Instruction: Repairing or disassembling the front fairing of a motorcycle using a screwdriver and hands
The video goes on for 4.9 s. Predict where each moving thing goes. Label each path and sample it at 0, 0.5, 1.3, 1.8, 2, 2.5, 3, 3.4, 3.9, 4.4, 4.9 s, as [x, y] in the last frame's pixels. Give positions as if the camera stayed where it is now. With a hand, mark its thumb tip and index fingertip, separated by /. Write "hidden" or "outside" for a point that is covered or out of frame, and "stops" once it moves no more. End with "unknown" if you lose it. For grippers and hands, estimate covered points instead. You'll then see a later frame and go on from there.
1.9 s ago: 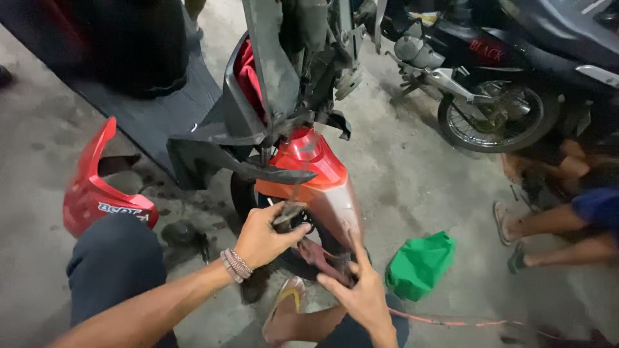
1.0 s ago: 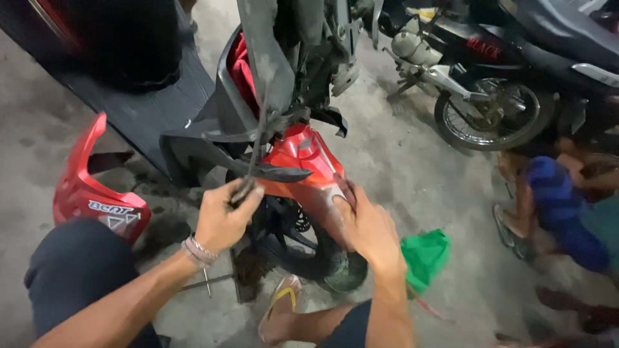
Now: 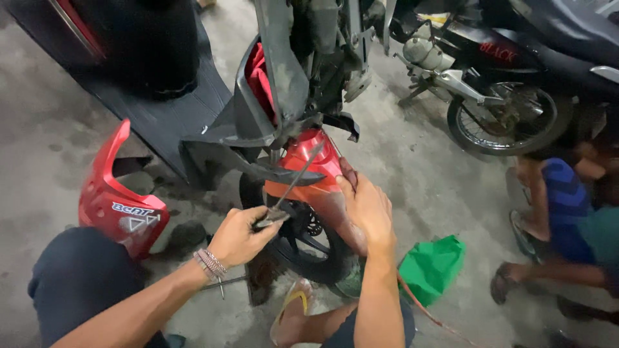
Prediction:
air blow gun with red hose: [347, 172] [346, 166] [328, 160] [334, 152] [349, 168] [335, 170] [335, 169] [334, 167] [336, 167] [337, 155] [351, 139]
long screwdriver with reddish handle: [277, 206] [271, 222] [267, 237] [263, 244] [265, 249] [267, 258] stops
metal bearing ring: [271, 219] [265, 230] [258, 246] [258, 251] [261, 256] [266, 265] [267, 264] [267, 264] stops
left hand: [275, 226]/[261, 231] [263, 242]/[250, 246] [257, 254]/[236, 256] [259, 257]/[240, 258] [259, 265]/[240, 265] [258, 274]/[239, 275] [259, 274]/[240, 274] [262, 274]/[243, 274] [262, 273]/[239, 276] [253, 278]/[245, 277] [255, 277]/[248, 275]
right hand: [337, 177]/[348, 189] [341, 178]/[350, 194] [322, 170]/[334, 179] [333, 162]/[339, 175] [347, 181]/[352, 191] [330, 180]/[344, 193] [334, 179]/[344, 194] [330, 177]/[338, 191] [331, 177]/[343, 193] [331, 161]/[337, 168] [345, 142]/[347, 151]

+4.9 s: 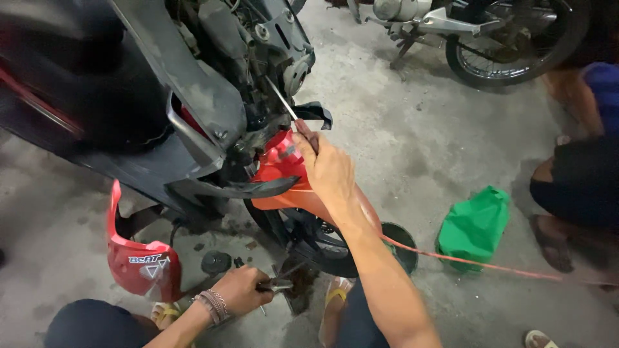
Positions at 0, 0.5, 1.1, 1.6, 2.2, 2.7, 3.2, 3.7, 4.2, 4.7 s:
air blow gun with red hose: [305, 132] [278, 108] [298, 140] [241, 117] [286, 78] [330, 104] [332, 126] [338, 149] [312, 146] [324, 136]
right hand: [296, 140]/[308, 146] [269, 116]/[283, 128] [289, 149]/[306, 155] [230, 128]/[255, 129] [275, 87]/[284, 89] [326, 103]/[324, 126] [326, 129]/[332, 146] [332, 153]/[344, 170] [304, 154]/[311, 151] [316, 141]/[330, 148]

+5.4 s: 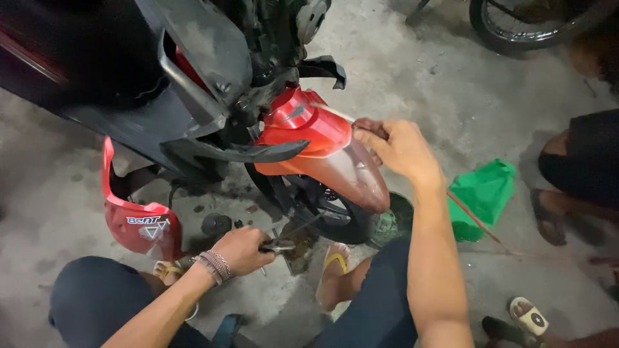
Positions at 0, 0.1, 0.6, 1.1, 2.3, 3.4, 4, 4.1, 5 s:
air blow gun with red hose: [368, 128] [361, 135] [423, 154] [440, 184] hidden hidden hidden hidden hidden
long screwdriver with reddish handle: [277, 240] [276, 240] [273, 242] [282, 238] [294, 223] [347, 125] [344, 46] [342, 46] [318, 132]
metal bearing ring: [278, 246] [277, 247] [276, 248] [284, 244] [278, 230] [257, 205] [246, 170] [247, 170] [257, 176]
left hand: [272, 255]/[263, 252] [274, 254]/[264, 251] [275, 254]/[262, 255] [281, 253]/[262, 252] [290, 240]/[303, 247] [266, 206]/[270, 201] [245, 177]/[243, 172] [248, 176]/[246, 172] [255, 182]/[254, 178]
right hand: [353, 134]/[368, 151] [347, 142]/[366, 160] [403, 160]/[414, 173] [422, 187]/[429, 179] [458, 208]/[469, 193] [316, 102]/[318, 97] [341, 40]/[339, 45] [329, 47]/[333, 50] [278, 115]/[284, 113]

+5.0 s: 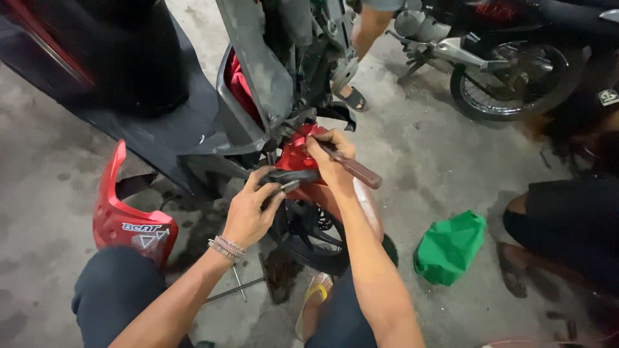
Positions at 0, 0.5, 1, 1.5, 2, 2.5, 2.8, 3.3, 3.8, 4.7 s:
long screwdriver with reddish handle: [339, 159] [336, 150] [335, 146] [329, 142] [402, 135] [386, 137] [409, 136] [387, 154] [342, 148] [333, 131]
right hand: [308, 139]/[313, 138] [303, 136]/[307, 138] [303, 132]/[306, 137] [304, 129]/[307, 132] [378, 123]/[381, 132] [358, 123]/[368, 134] [392, 115]/[391, 118] [347, 125]/[355, 130] [302, 133]/[307, 132] [300, 123]/[302, 126]

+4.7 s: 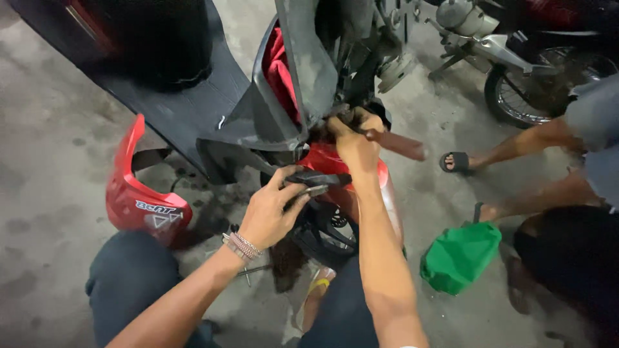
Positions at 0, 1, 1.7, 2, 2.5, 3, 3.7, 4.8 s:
long screwdriver with reddish handle: [370, 135] [368, 145] [362, 132] [365, 130] [364, 129] [360, 137] [370, 138] [380, 166]
right hand: [335, 121]/[336, 124] [329, 130]/[330, 129] [325, 125]/[327, 124] [324, 126]/[329, 126] [322, 125]/[324, 130] [321, 127]/[326, 124] [334, 129]/[334, 135] [339, 136]/[345, 139]

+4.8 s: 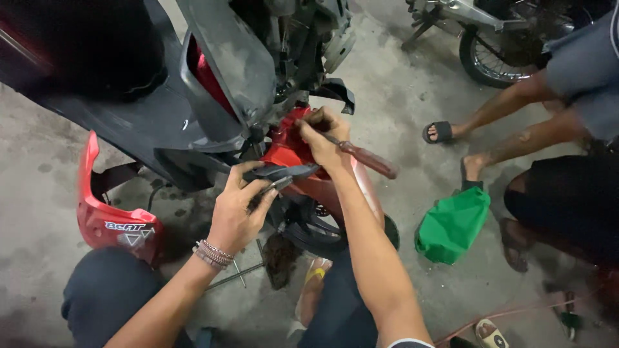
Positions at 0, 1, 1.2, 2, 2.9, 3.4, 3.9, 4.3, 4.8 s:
long screwdriver with reddish handle: [345, 147] [347, 144] [348, 142] [333, 165] [343, 152] [341, 158] [341, 155] [340, 147] [325, 103]
right hand: [298, 123]/[305, 125] [299, 120]/[304, 125] [297, 126]/[302, 130] [284, 142]/[290, 137] [289, 145]/[295, 139] [287, 146]/[291, 141] [287, 144]/[291, 139] [286, 135]/[294, 136] [280, 119]/[285, 125]

